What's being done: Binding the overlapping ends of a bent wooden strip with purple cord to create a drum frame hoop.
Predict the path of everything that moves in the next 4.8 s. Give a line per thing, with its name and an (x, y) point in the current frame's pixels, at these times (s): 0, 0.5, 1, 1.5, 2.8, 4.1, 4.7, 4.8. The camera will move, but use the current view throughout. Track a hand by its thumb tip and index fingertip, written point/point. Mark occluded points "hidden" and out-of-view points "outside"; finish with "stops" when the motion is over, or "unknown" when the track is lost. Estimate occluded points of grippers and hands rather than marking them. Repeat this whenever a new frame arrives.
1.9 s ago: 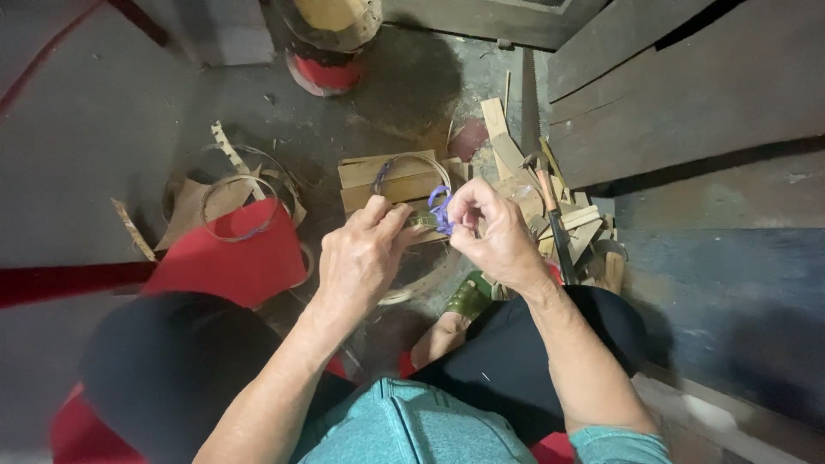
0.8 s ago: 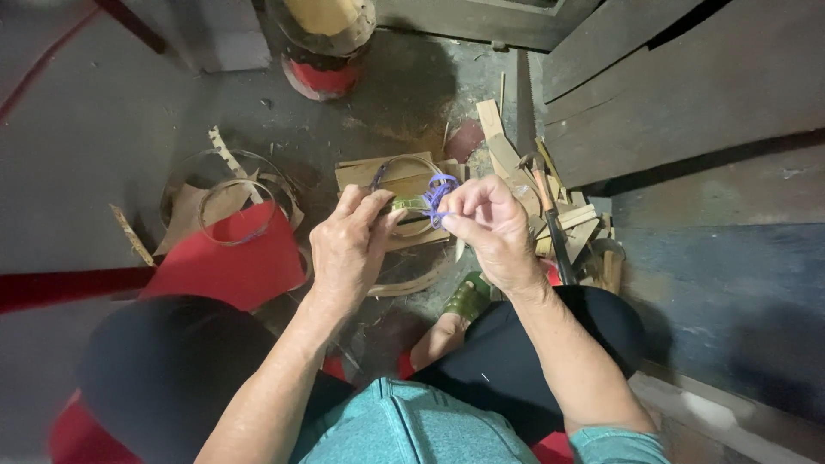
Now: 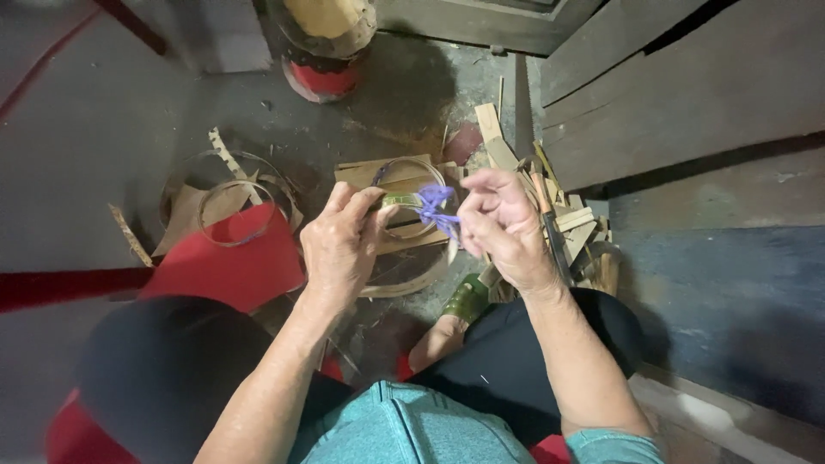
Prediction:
coiled bamboo strip hoop: (397, 245) (384, 231) (376, 227) (365, 218) (353, 204) (400, 282) (388, 271) (385, 269)
purple cord: (437, 209) (428, 209) (436, 207) (452, 203) (409, 210) (493, 187) (407, 208) (413, 208)
left hand: (393, 210)/(384, 196) (371, 195)/(361, 184) (356, 188)/(345, 179) (347, 183)/(336, 173) (349, 183)/(333, 170) (421, 247)/(422, 230) (410, 232)/(409, 219) (405, 233)/(407, 219)
right hand: (464, 217)/(464, 183) (473, 228)/(456, 185) (501, 227)/(495, 235) (560, 245)/(554, 242) (450, 264)/(477, 283) (678, 120)/(554, 137) (412, 230)/(412, 228) (413, 226)/(419, 233)

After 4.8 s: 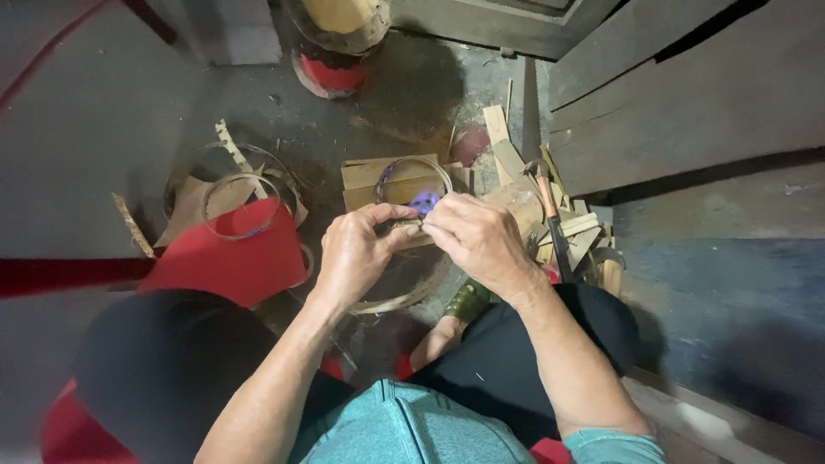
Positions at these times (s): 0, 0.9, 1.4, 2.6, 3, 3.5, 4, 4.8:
coiled bamboo strip hoop: (394, 266) (408, 259) (401, 235) (407, 214) (404, 221) (425, 238) (400, 215) (433, 235)
purple cord: (424, 205) (443, 210) (447, 207) (553, 183) (435, 236) (475, 240) (469, 174) (405, 207)
left hand: (417, 230)/(418, 216) (420, 233)/(408, 211) (410, 229)/(403, 209) (411, 229)/(398, 214) (400, 228)/(386, 210) (424, 252)/(411, 227) (380, 212)/(366, 200) (385, 200)/(388, 205)
right hand: (424, 224)/(430, 231) (541, 214)/(521, 232) (523, 199)/(510, 197) (776, 161)/(770, 147) (649, 162)/(655, 133) (476, 205)/(462, 200) (649, 170)/(634, 156) (408, 222)/(436, 153)

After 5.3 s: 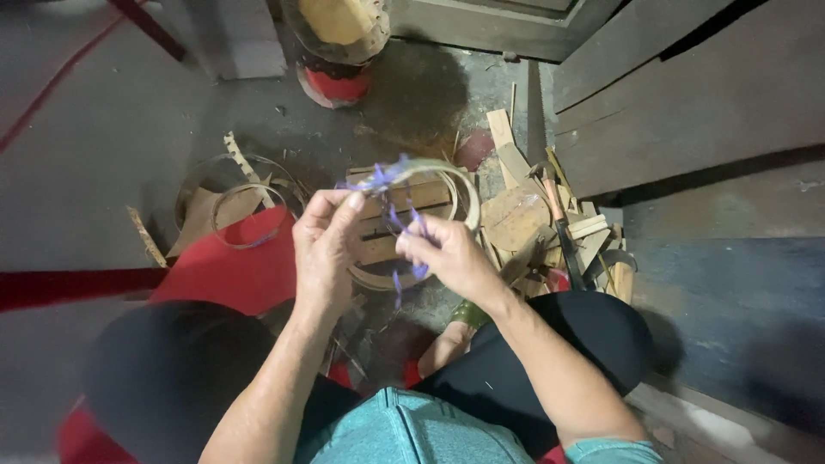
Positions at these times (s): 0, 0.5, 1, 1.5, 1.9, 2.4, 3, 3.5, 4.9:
coiled bamboo strip hoop: (410, 226) (436, 240) (423, 241) (394, 201) (425, 231) (434, 234) (464, 288) (454, 259) (363, 196)
purple cord: (402, 219) (419, 196) (414, 226) (403, 198) (456, 200) (504, 196) (522, 231) (417, 251) (690, 163)
left hand: (359, 193)/(364, 199) (389, 212)/(393, 214) (398, 210)/(398, 210) (374, 208)/(362, 192) (420, 243)/(410, 229) (423, 245)/(414, 233) (442, 280)/(440, 264) (388, 240)/(389, 236) (324, 190)/(323, 167)
right hand: (396, 243)/(402, 255) (431, 208)/(438, 172) (412, 227)/(414, 225) (429, 251)/(426, 217) (462, 207)/(462, 209) (563, 166)/(558, 173) (519, 169)/(522, 168) (394, 294)/(391, 282) (639, 155)/(652, 140)

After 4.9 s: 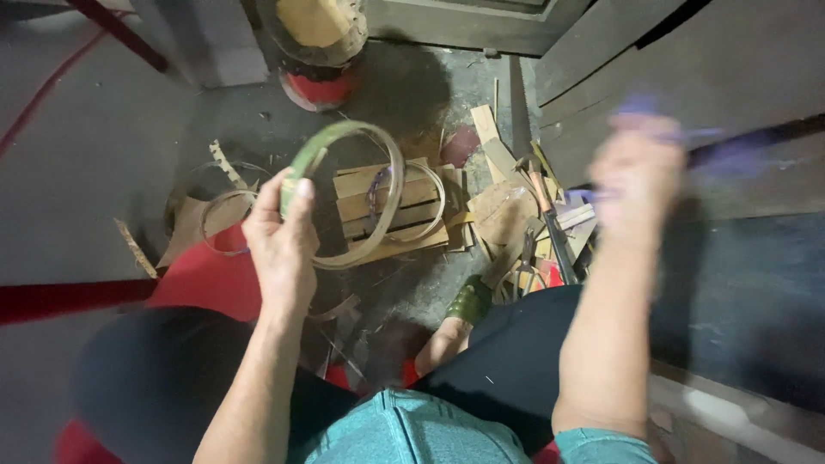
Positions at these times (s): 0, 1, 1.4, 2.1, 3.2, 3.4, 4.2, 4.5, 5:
coiled bamboo strip hoop: (344, 193) (381, 205) (385, 202) (410, 235) (421, 246) (417, 258) (400, 237) (402, 240) (411, 243)
purple cord: (657, 144) (404, 242) stops
left hand: (304, 189)/(304, 167) (310, 187)/(326, 176) (303, 183)/(320, 184) (347, 195)/(365, 214) (373, 213)/(372, 209) (382, 224)/(379, 219) (353, 204)/(353, 205) (356, 206)/(355, 210) (363, 212)/(362, 211)
right hand: (615, 142)/(627, 126) (436, 204)/(447, 141) (440, 198)/(450, 148) (459, 165)/(448, 141) (460, 182)/(442, 176) (443, 195)/(429, 190) (468, 189)/(459, 169) (457, 191)/(449, 179) (458, 196)/(449, 180)

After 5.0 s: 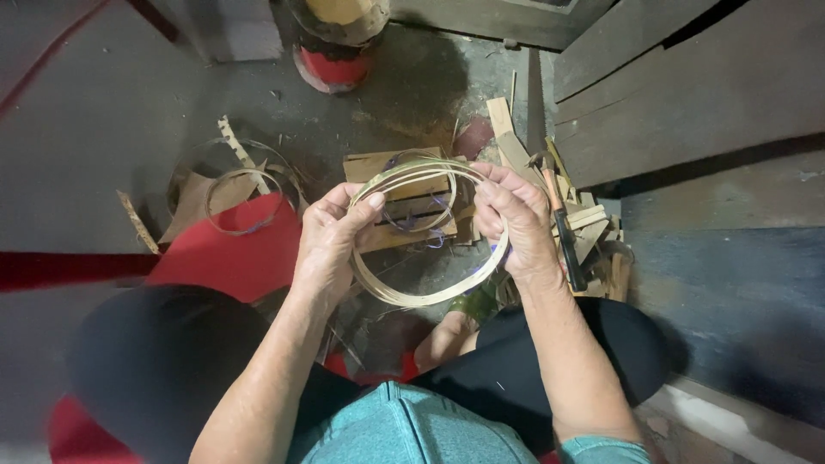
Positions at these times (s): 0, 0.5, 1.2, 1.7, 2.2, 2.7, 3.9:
coiled bamboo strip hoop: (428, 232) (427, 235) (403, 194) (430, 201) (413, 170) (420, 172) (439, 209)
left hand: (381, 197)/(379, 196) (386, 202)/(383, 197) (344, 175)/(345, 181) (375, 190)/(378, 188) (353, 178)/(358, 173) (361, 184)/(361, 169) (410, 211)/(394, 195)
right hand: (480, 187)/(470, 169) (481, 182)/(476, 162) (490, 173)/(477, 135) (501, 166)/(495, 138) (478, 177)/(464, 154) (482, 175)/(470, 152) (406, 192)/(401, 209)

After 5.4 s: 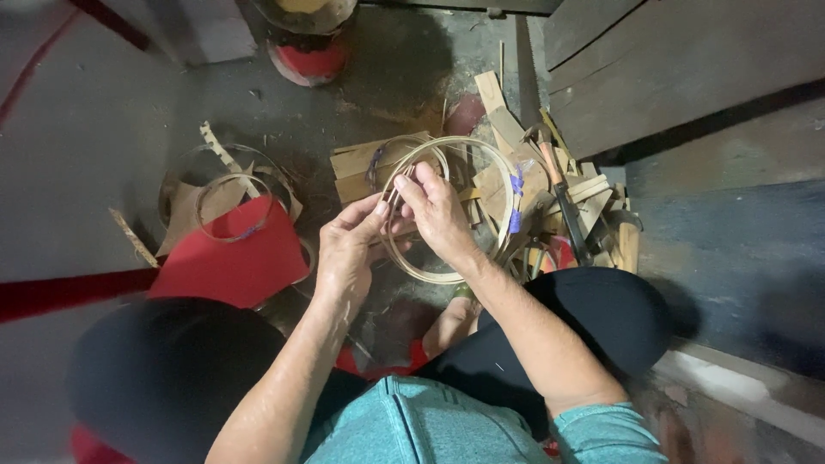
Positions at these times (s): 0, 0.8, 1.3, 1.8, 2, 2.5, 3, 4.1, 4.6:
coiled bamboo strip hoop: (450, 209) (436, 205) (430, 209) (444, 202) (440, 203) (432, 309) (400, 341) (400, 330) (399, 330)
left hand: (385, 205)/(386, 196) (394, 203)/(383, 186) (398, 208)/(386, 190) (400, 207)/(395, 191) (394, 207)/(388, 194) (380, 302)/(379, 283) (357, 333)/(362, 319) (348, 297)/(362, 319) (338, 298)/(357, 325)
right hand: (395, 179)/(400, 197) (386, 188)/(389, 204) (386, 187)/(388, 202) (390, 178)/(395, 188) (389, 178)/(395, 188) (451, 230)/(429, 201) (429, 272)/(418, 260) (424, 263)/(412, 256) (444, 237)/(426, 278)

